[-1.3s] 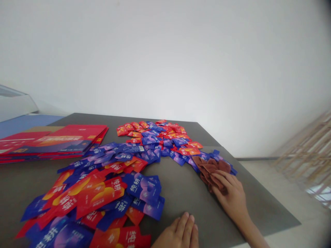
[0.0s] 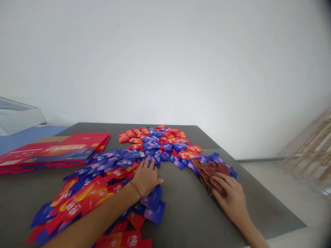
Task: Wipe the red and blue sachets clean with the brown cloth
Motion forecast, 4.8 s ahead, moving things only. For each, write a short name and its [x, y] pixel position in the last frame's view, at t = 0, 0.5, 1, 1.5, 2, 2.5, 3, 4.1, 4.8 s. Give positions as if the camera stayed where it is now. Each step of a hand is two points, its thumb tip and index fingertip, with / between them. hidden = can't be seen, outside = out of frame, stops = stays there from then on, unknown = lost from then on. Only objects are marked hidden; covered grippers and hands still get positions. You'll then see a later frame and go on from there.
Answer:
brown cloth: [212, 174] [243, 183] [244, 183] [244, 182] [243, 183] [243, 182] [243, 184] [242, 185] [226, 191]
blue sachet: [178, 163] [178, 163] [178, 163] [178, 163] [181, 170] [180, 192] [185, 200] [193, 209] [197, 209]
left hand: [161, 179]/[157, 169] [164, 181]/[167, 173] [188, 178]/[191, 173] [186, 176]/[187, 166] [191, 182]/[190, 176] [189, 195]/[189, 197] [187, 202]/[191, 203] outside/[194, 244] outside/[196, 245]
right hand: [214, 187]/[212, 179] [247, 187]/[250, 183] [240, 188]/[240, 182] [239, 188]/[239, 182] [239, 188]/[239, 182] [239, 189]/[239, 182] [237, 190]/[236, 179] [241, 193]/[242, 185] [230, 215]/[225, 202]

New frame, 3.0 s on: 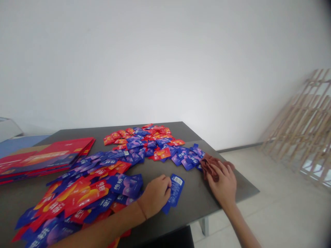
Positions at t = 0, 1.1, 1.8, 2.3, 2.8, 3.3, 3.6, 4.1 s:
brown cloth: [214, 167] [213, 168] [192, 173] [168, 192] [177, 171] [170, 180] [165, 194] [170, 180]
blue sachet: [174, 191] [181, 197] [184, 196] [183, 197] [183, 198] [182, 205] stops
left hand: [167, 189]/[170, 189] [166, 235]/[171, 221] [168, 239]/[173, 221] [167, 237]/[172, 223] [167, 236]/[172, 221] [168, 238]/[173, 221] [169, 238]/[173, 224] [168, 236]/[173, 220]
right hand: [209, 173]/[210, 164] [212, 174]/[214, 168] [195, 191]/[189, 182] [179, 208]/[168, 201] [182, 182]/[177, 175] [179, 194]/[172, 185] [174, 208]/[165, 202] [173, 195]/[169, 186]

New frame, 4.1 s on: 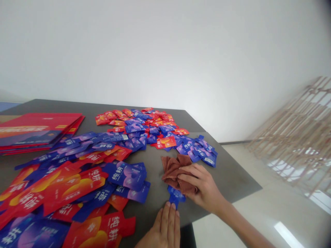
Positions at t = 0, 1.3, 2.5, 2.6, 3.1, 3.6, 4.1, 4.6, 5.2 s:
brown cloth: [178, 172] [219, 160] [212, 163] [212, 163] [212, 162] [211, 162] [211, 162] [212, 163] [184, 189]
blue sachet: [176, 192] [179, 184] [179, 183] [179, 183] [181, 182] [182, 188] [181, 190] [182, 190] hidden
left hand: [173, 230]/[178, 214] [171, 228]/[177, 214] [174, 227]/[187, 199] [175, 225]/[186, 198] [182, 222]/[179, 195] [185, 233]/[179, 208] [172, 221]/[175, 208] [175, 228]/[174, 212] [176, 229]/[175, 215]
right hand: [181, 189]/[177, 179] [223, 164]/[224, 158] [217, 170]/[216, 162] [216, 170]/[216, 162] [213, 170]/[212, 163] [213, 170]/[211, 163] [212, 171]/[211, 163] [216, 169]/[215, 162] [193, 209]/[184, 198]

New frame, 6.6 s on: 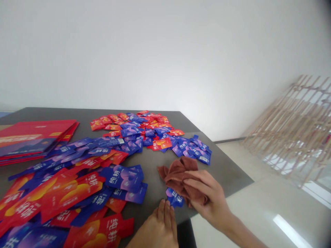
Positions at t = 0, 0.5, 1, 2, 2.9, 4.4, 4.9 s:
brown cloth: [181, 178] [175, 183] [183, 170] [226, 161] [215, 161] stops
blue sachet: [175, 196] [176, 194] [177, 192] [179, 189] stops
right hand: [189, 195]/[184, 183] [180, 200]/[174, 190] [187, 182]/[182, 175] [229, 164]/[229, 158] [214, 167]/[212, 161] stops

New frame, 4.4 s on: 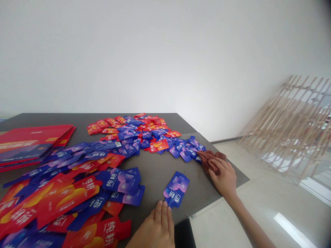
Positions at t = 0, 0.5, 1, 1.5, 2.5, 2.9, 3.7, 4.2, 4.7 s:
blue sachet: [176, 189] [176, 190] [176, 190] [176, 190] [176, 190] [176, 189] [177, 189] [113, 170] [95, 172]
left hand: [171, 226]/[170, 211] [171, 226]/[170, 212] [172, 227]/[170, 212] [170, 226]/[170, 211] [174, 225]/[185, 204] [176, 241]/[185, 204] [168, 203]/[169, 204] [112, 158]/[99, 168] [95, 162]/[82, 168]

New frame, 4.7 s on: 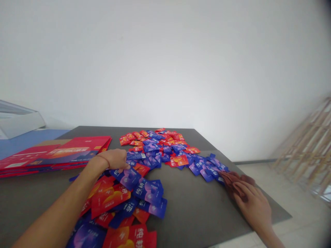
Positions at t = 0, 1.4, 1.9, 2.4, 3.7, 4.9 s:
blue sachet: [127, 178] [133, 197] stops
left hand: [128, 169]/[120, 173] outside/[193, 220] [193, 242]/[195, 220] [194, 247]/[197, 222] stops

